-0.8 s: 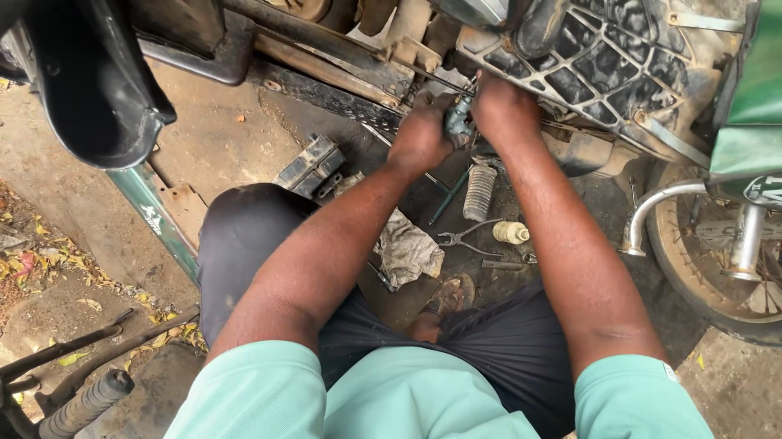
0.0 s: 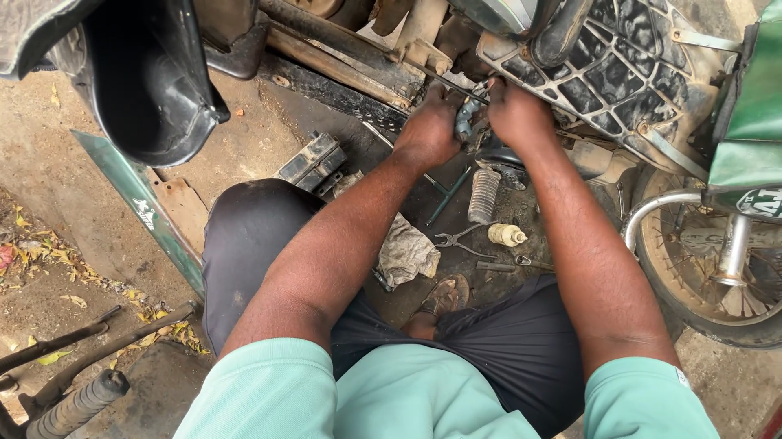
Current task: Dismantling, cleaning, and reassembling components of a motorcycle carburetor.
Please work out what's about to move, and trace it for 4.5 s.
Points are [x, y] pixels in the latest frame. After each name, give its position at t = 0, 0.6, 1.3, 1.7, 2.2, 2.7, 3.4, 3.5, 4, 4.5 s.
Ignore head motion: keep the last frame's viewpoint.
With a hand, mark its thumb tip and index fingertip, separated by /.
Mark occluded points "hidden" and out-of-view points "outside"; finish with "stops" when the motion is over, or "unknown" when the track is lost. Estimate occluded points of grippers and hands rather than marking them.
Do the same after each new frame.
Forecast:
left hand: [454, 143]/[458, 99] [448, 139]/[459, 102] [458, 129]/[450, 88] [468, 139]/[456, 102] [476, 139]/[454, 106] [470, 126]/[438, 72] [479, 137]/[455, 88] [480, 137]/[456, 88] [488, 126]/[463, 96] [464, 123]/[448, 80]
right hand: [490, 84]/[489, 76] [503, 97]/[487, 82] [501, 96]/[486, 91] [497, 100]/[484, 93] [508, 96]/[489, 78] [498, 96]/[479, 71] [504, 97]/[482, 82] [500, 95]/[481, 83] [493, 100]/[498, 71] [499, 92]/[503, 70]

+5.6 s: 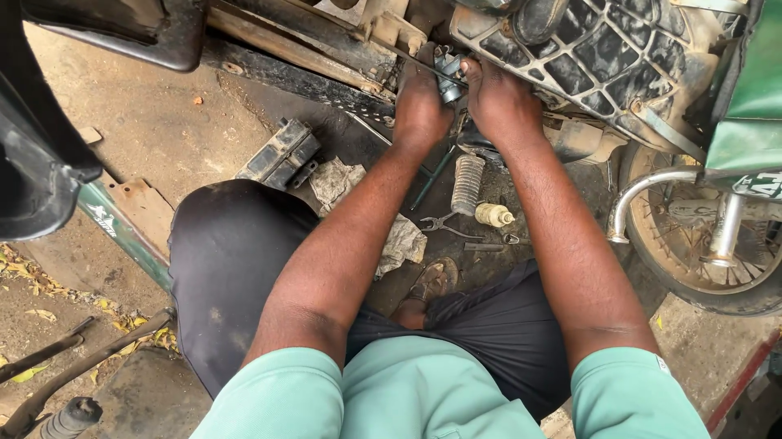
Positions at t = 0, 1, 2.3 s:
grey metal carburetor: [450, 78] [459, 72] [464, 71]
left hand: [455, 98]/[428, 42] [468, 81]/[443, 29] [464, 80]/[447, 30]

